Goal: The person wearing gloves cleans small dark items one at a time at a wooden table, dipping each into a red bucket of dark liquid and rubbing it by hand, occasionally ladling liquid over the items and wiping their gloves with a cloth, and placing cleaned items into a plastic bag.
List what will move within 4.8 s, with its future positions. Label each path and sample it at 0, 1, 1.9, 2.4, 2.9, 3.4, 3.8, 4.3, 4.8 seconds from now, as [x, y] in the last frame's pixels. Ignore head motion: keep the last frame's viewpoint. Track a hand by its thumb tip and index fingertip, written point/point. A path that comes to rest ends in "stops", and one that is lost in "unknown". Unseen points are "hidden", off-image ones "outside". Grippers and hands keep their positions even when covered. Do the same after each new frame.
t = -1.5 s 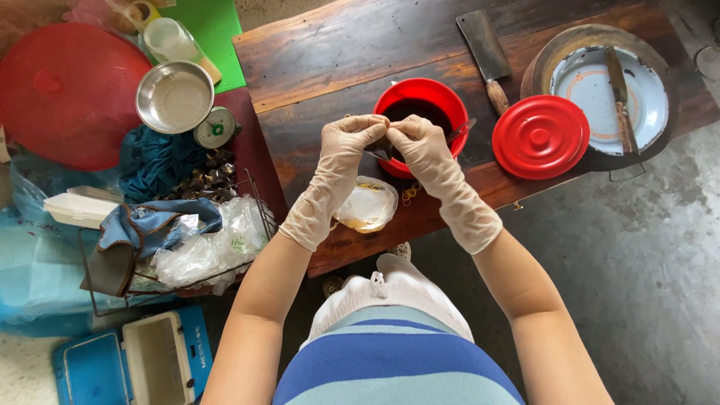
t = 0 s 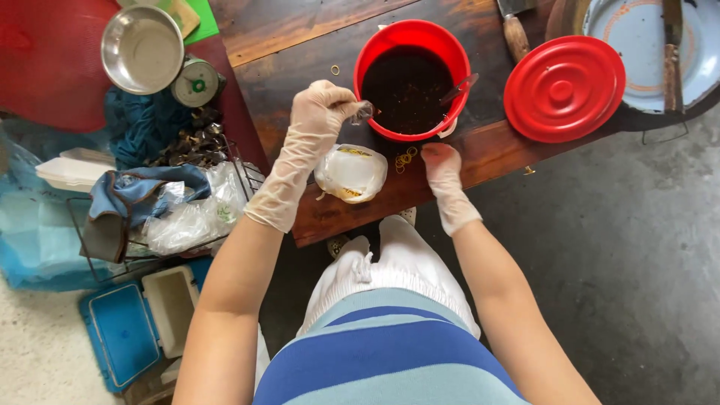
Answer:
small clear bag of dark sauce: [360, 113] [363, 122] [394, 159] [434, 102] [404, 72] [384, 75] [369, 95] [374, 75] [371, 65]
yellow rubber band: hidden [419, 148] [400, 123] [420, 112] [419, 68] [388, 69] [373, 87] hidden hidden
left hand: [358, 107]/[353, 97] [363, 118]/[358, 108] [393, 150]/[397, 137] [416, 82]/[413, 80] [401, 67]/[393, 68] [378, 72]/[375, 75] [359, 72]/[361, 82] [358, 70]/[376, 71] [354, 69]/[366, 74]
right hand: [425, 148]/[426, 144] [426, 148]/[429, 143] [406, 117]/[404, 107] [431, 136]/[424, 158] [434, 75]/[428, 98] [397, 72]/[396, 85] [386, 88]/[379, 92] [361, 111]/[354, 101] [363, 96]/[362, 86]

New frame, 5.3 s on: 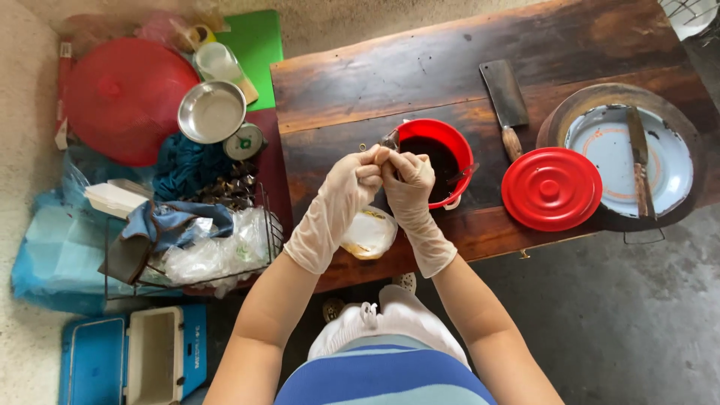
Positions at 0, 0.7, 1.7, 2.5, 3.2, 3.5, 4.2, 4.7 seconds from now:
small clear bag of dark sauce: [388, 143] [377, 151] [372, 154] [345, 150] [229, 190] [212, 195] hidden hidden
left hand: [371, 145]/[377, 150] [370, 140]/[375, 144] [361, 150]/[360, 153] [327, 145]/[307, 116] [222, 179]/[225, 177] [200, 185]/[202, 185] [228, 201]/[234, 203] [231, 189]/[237, 189]
right hand: [383, 157]/[384, 153] [377, 178]/[384, 178] [364, 168]/[362, 146] [345, 143]/[344, 143] [295, 179]/[302, 176] [291, 202]/[305, 177] [286, 212]/[299, 180] [288, 205]/[301, 186]

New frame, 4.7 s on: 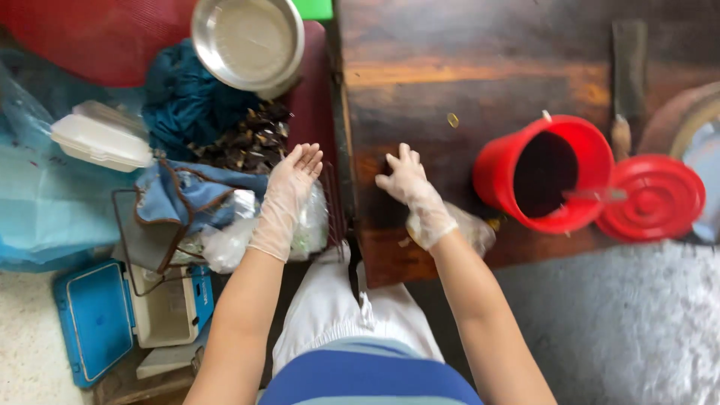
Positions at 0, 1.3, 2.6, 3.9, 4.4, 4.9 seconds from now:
plastic pack of small bags: [452, 230] [444, 215] [483, 256] [448, 242] stops
small clear plastic bag: hidden hidden [524, 234] [547, 242] [491, 237] [505, 264]
left hand: [297, 147]/[304, 146] [449, 238]/[439, 211] [518, 240]/[509, 240] [543, 233]/[516, 242] [462, 218]/[453, 224] [518, 244]/[513, 223]
right hand: [379, 182]/[391, 154] [428, 215]/[442, 211] [532, 251]/[529, 236] [587, 253]/[570, 226] [512, 244]/[509, 239] [517, 255]/[521, 244]

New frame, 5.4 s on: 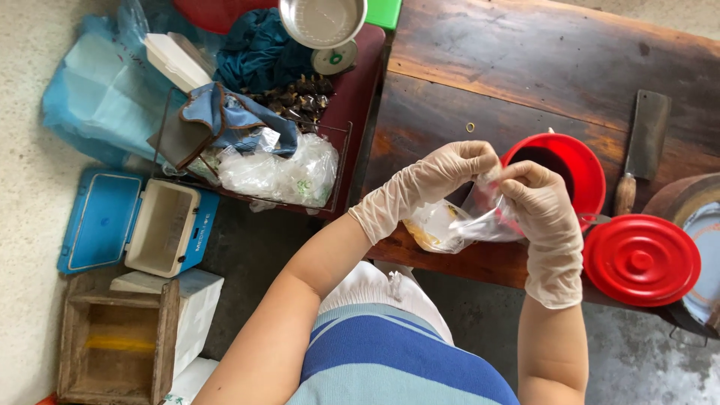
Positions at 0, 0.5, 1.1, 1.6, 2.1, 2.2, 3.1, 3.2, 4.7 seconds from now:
small clear plastic bag: [486, 209] [503, 158] [504, 161] [498, 144] [509, 150] [510, 145] [475, 161] [475, 161] [473, 167]
long metal ladle: [589, 218] [589, 218] [589, 218] [589, 218] [589, 218] [589, 218] [551, 205] [547, 197] [576, 188]
left hand: [491, 158]/[493, 171] [500, 163]/[489, 163] [493, 160]/[499, 157] [494, 157]/[501, 154] [486, 144]/[505, 132] [483, 145]/[504, 130] [489, 149]/[487, 144] [490, 151]/[487, 146] [484, 161]/[483, 152]
right hand: [506, 182]/[503, 177] [498, 166]/[503, 155] [506, 164]/[505, 159] [508, 152]/[532, 141] [511, 178]/[509, 176] [516, 179]/[515, 172] [551, 204]/[556, 203] [547, 197]/[553, 198] [570, 194]/[572, 202]

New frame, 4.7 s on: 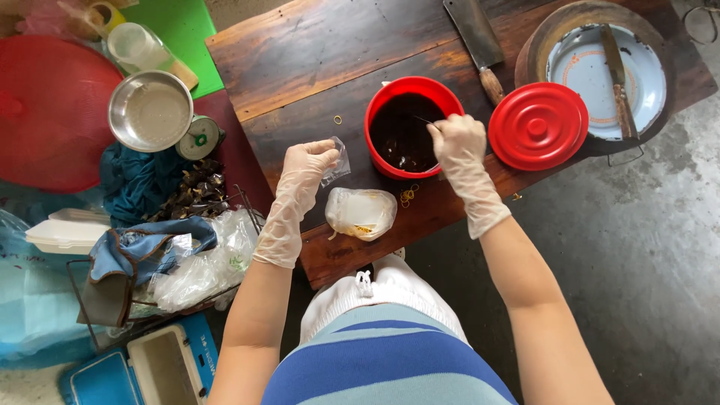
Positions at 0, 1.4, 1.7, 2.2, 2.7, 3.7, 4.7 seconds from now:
small clear plastic bag: [334, 162] [345, 159] [354, 160] [352, 158] [361, 145] [393, 126] [406, 119]
long metal ladle: [428, 123] [433, 137] [409, 148] [417, 150] [441, 143] [485, 135] [447, 149]
left hand: [337, 153]/[336, 144] [348, 160]/[345, 147] [357, 160]/[352, 149] [356, 158]/[350, 149] [364, 156]/[358, 137] [395, 143]/[393, 119] [409, 136]/[404, 111]
right hand: [427, 129]/[435, 134] [427, 156]/[429, 145] [414, 154]/[415, 143] [429, 162]/[431, 150] [468, 138]/[462, 134] [542, 125]/[532, 121] [473, 191]/[477, 187]

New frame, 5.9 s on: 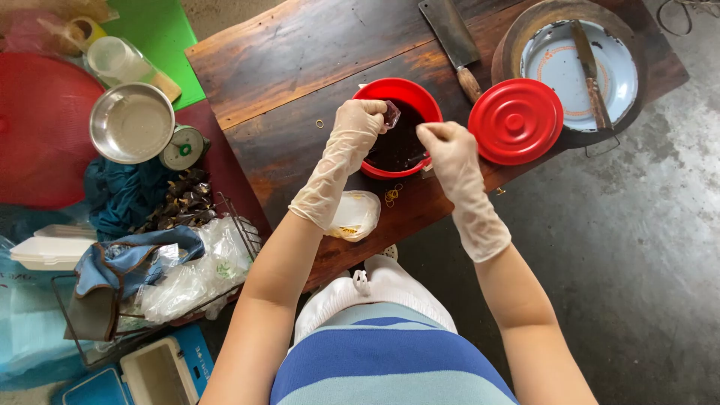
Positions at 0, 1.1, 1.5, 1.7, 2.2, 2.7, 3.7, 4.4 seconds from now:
small clear plastic bag: [389, 116] [391, 131] [386, 134] [392, 141] [386, 141] [385, 138] [387, 132] [398, 140]
left hand: [380, 115]/[391, 115] [379, 126]/[378, 115] [380, 118]/[383, 117] [388, 135]/[388, 121] [375, 120]/[376, 120] [377, 127]/[376, 110] [377, 126]/[375, 125] [389, 165]/[375, 108]
right hand: [418, 132]/[418, 129] [401, 129]/[408, 130] [397, 132]/[398, 130] [402, 125]/[406, 123] [395, 132]/[396, 122] [399, 122]/[401, 116] [398, 120]/[398, 117] [406, 114]/[404, 113]

